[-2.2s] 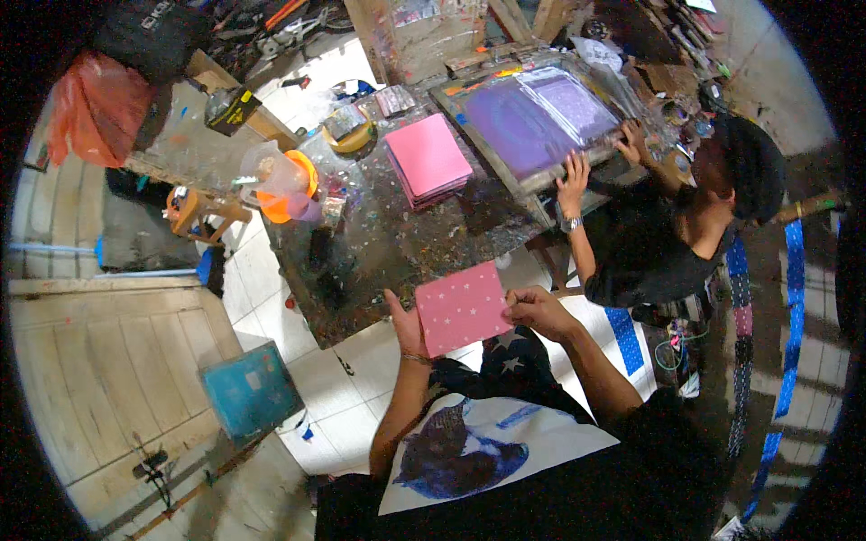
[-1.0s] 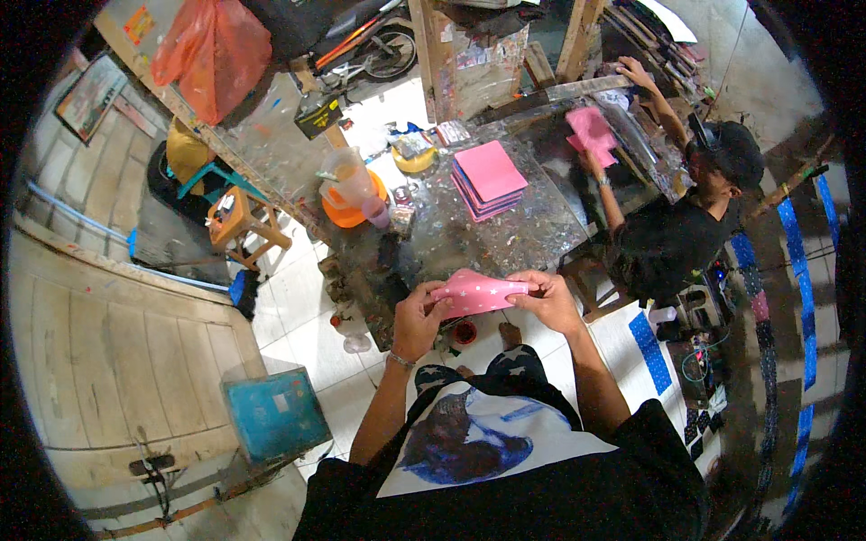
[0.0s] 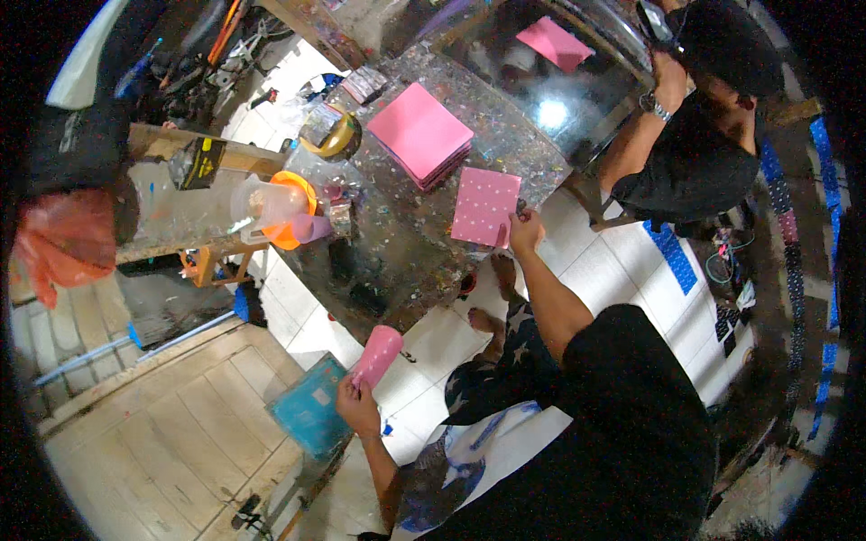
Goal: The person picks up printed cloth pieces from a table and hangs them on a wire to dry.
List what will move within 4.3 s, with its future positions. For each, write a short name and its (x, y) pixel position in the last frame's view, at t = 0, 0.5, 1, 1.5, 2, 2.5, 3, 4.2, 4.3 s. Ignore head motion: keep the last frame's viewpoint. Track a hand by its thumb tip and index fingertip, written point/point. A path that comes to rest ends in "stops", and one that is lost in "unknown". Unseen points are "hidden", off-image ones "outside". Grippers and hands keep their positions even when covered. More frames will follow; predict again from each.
pink star-printed cloth piece: (376, 356) (395, 373) (366, 360) (438, 301) (604, 330) (706, 340) (752, 286) (776, 245) (779, 244)
pink star-printed cloth piece: (486, 207) (489, 207) (509, 204) (620, 351) (698, 420) (717, 423) hidden hidden hidden
left hand: (365, 382)/(356, 374) (375, 392)/(367, 387) (343, 385)/(339, 380) (408, 330)/(407, 316) (603, 342)/(609, 331) (713, 340)/(715, 329) (757, 285)/(756, 277) (785, 244)/(783, 236) (787, 243)/(786, 235)
right hand: (511, 215)/(522, 216) (511, 209)/(514, 213) (523, 200)/(527, 202) (655, 319)/(656, 312) (692, 421)/(699, 410) (717, 428)/(716, 425) unknown

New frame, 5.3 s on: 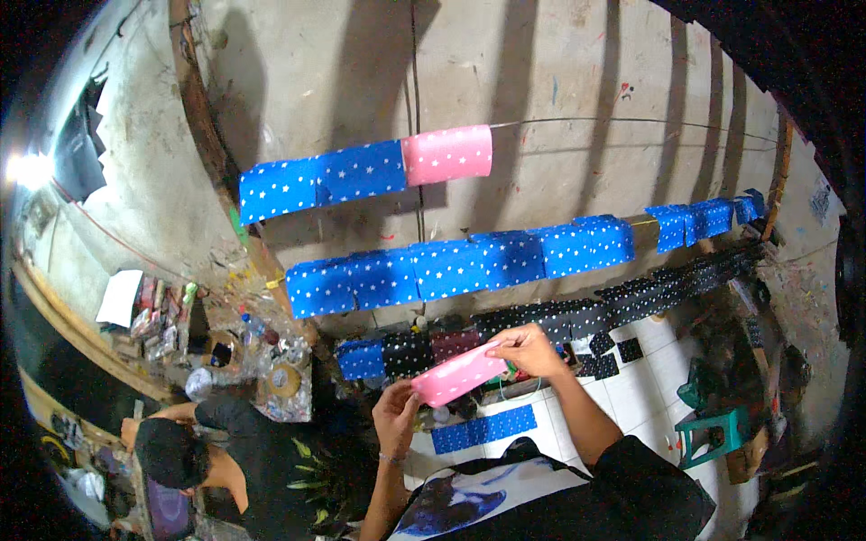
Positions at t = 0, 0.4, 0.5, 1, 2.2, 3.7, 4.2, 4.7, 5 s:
pink star-printed cloth piece: (459, 375) (531, 140) (533, 146) (527, 148) stops
left hand: (415, 395)/(410, 385) (423, 408)/(420, 401) (424, 412)/(422, 405) (434, 417)/(433, 412) outside outside outside outside unknown
right hand: (492, 351)/(489, 350) (575, 139)/(569, 122) (567, 133)/(565, 113) (556, 137)/(559, 116) (447, 523)/(446, 519) outside outside outside outside

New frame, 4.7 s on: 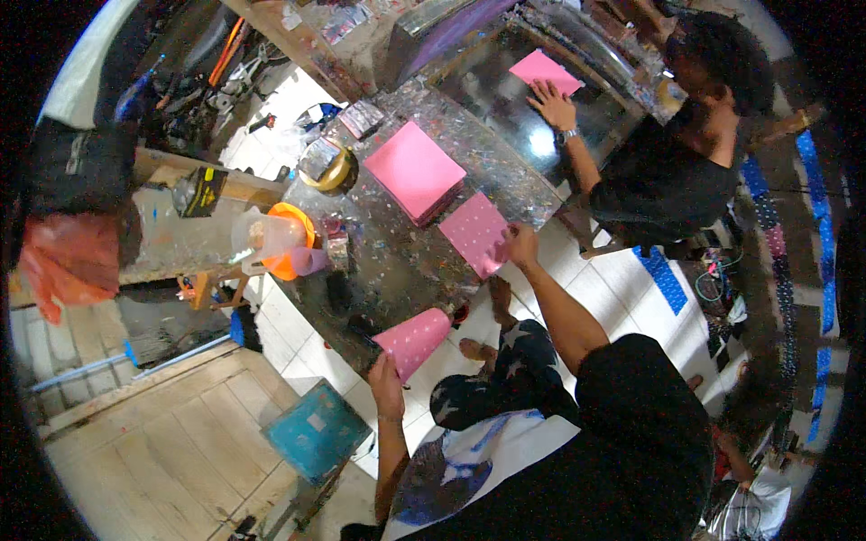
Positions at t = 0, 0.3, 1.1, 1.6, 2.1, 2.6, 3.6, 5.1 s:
pink star-printed cloth piece: (413, 342) (407, 355) (488, 329) (599, 360) (703, 374) (756, 317) (773, 315) hidden
pink star-printed cloth piece: (478, 234) (476, 231) (601, 359) (679, 445) (717, 449) (813, 365) hidden hidden
left hand: (389, 354)/(399, 352) (382, 375)/(390, 372) (463, 327)/(469, 320) (604, 348)/(600, 340) (711, 362)/(708, 360) (758, 309)/(753, 312) (781, 311)/(779, 310) (803, 315)/(800, 314)
right hand: (506, 232)/(510, 230) (494, 213)/(501, 211) (623, 341)/(624, 337) (676, 453)/(686, 441) (719, 452)/(719, 450) (812, 381)/(810, 379) unknown

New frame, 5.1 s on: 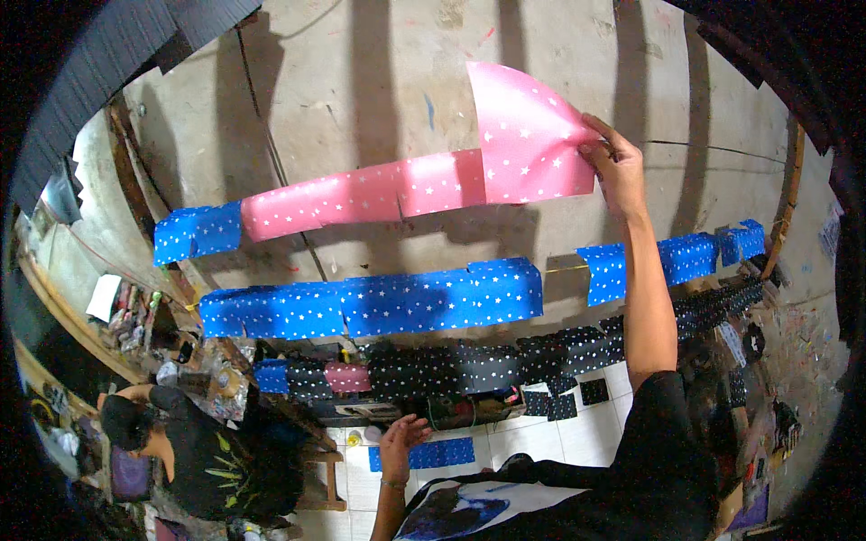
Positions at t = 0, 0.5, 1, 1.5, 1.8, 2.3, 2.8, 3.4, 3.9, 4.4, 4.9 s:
pink star-printed cloth piece: (532, 142) (528, 173) (513, 166) stops
left hand: (402, 422)/(414, 417) (412, 428)/(422, 422) (405, 453)/(409, 446) outside outside outside outside unknown
right hand: (584, 150)/(584, 125) (562, 162)/(567, 134) (579, 209)/(580, 200) (424, 520)/(421, 514) (335, 538)/(344, 539) outside outside outside unknown

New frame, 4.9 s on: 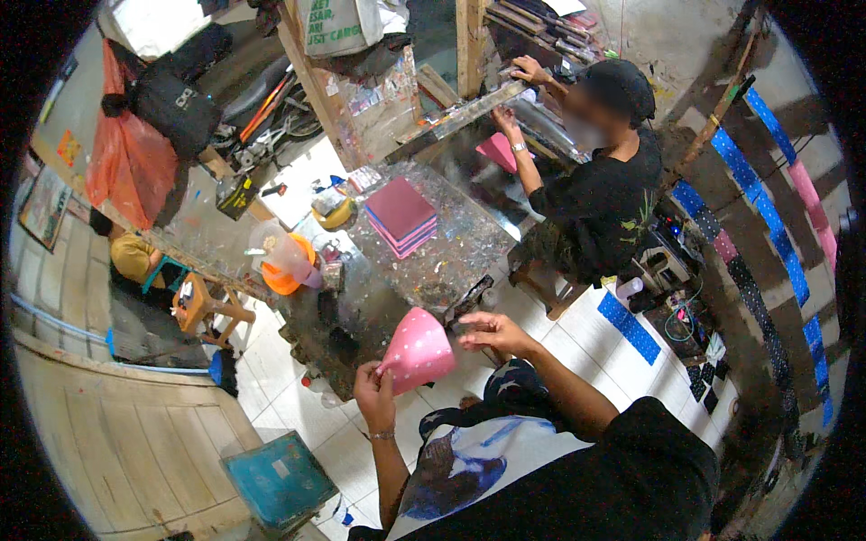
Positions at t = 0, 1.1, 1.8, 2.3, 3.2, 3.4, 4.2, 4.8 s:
pink star-printed cloth piece: (417, 350) (399, 363) (375, 385) (364, 362) (510, 345) (583, 356) (726, 350) (753, 317)
pink star-printed cloth piece: (498, 150) (498, 150) (447, 184) (452, 202) (684, 392) (741, 410) (769, 411) hidden
left hand: (387, 371)/(381, 365) (374, 378)/(367, 374) (355, 396)/(349, 394) (342, 374)/(335, 371) (489, 331)/(490, 322) (568, 344)/(570, 335) (720, 339)/(722, 333) (751, 312)/(749, 308)
right hand: (471, 338)/(461, 325) (519, 354)/(517, 357) (472, 266)/(479, 269) (472, 263)/(477, 267) (633, 373)/(630, 370) (684, 403)/(683, 401) (752, 431)/(750, 432) unknown

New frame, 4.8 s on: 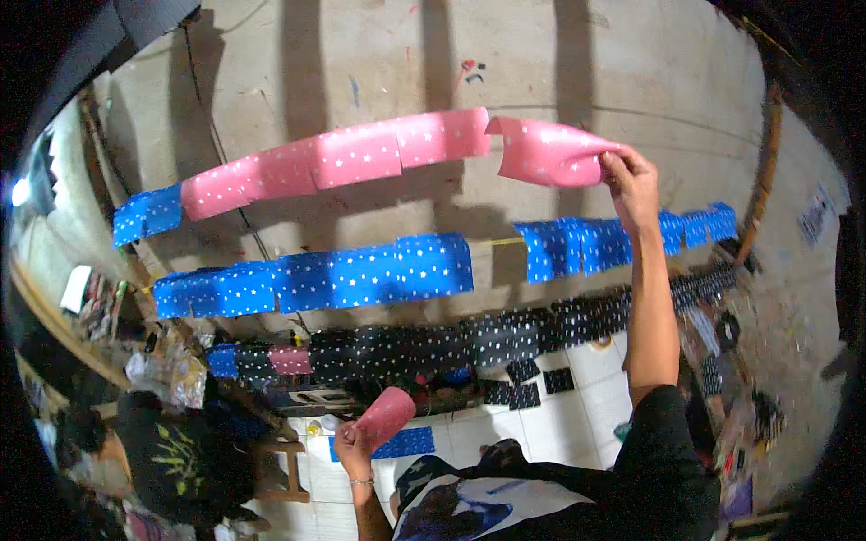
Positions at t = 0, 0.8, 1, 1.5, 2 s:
pink star-printed cloth piece: (384, 418) (431, 405) (444, 382) (484, 341) (564, 225)
pink star-printed cloth piece: (555, 153) (532, 134) stops
left hand: (363, 425)/(357, 423) (410, 423)/(401, 422) (419, 411)/(405, 405) (460, 377)/(446, 371) (469, 371)/(466, 366)
right hand: (603, 161)/(598, 151) (573, 134)/(575, 120) (515, 283)/(507, 266) (517, 333)/(502, 314) (609, 206)/(601, 205)

